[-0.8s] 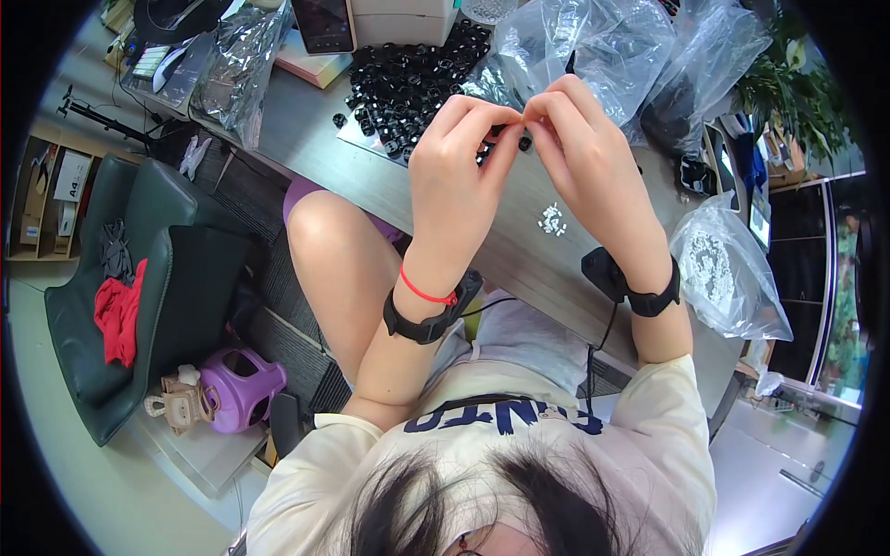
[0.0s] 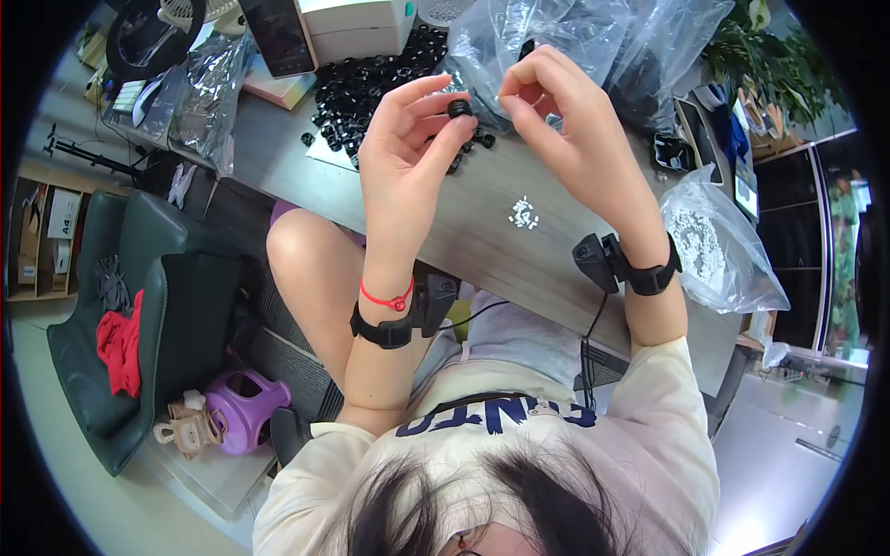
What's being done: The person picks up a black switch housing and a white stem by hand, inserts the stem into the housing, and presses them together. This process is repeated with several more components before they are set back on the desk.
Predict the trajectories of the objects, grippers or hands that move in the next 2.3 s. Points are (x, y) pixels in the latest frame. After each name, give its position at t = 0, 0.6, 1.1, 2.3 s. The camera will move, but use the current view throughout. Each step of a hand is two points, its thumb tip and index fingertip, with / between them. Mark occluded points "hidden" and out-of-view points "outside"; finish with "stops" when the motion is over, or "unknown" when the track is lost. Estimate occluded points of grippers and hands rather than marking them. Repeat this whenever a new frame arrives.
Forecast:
right hand: (511, 102)/(512, 94) (494, 115)/(496, 109) (494, 117)/(497, 107) (545, 223)/(546, 214)

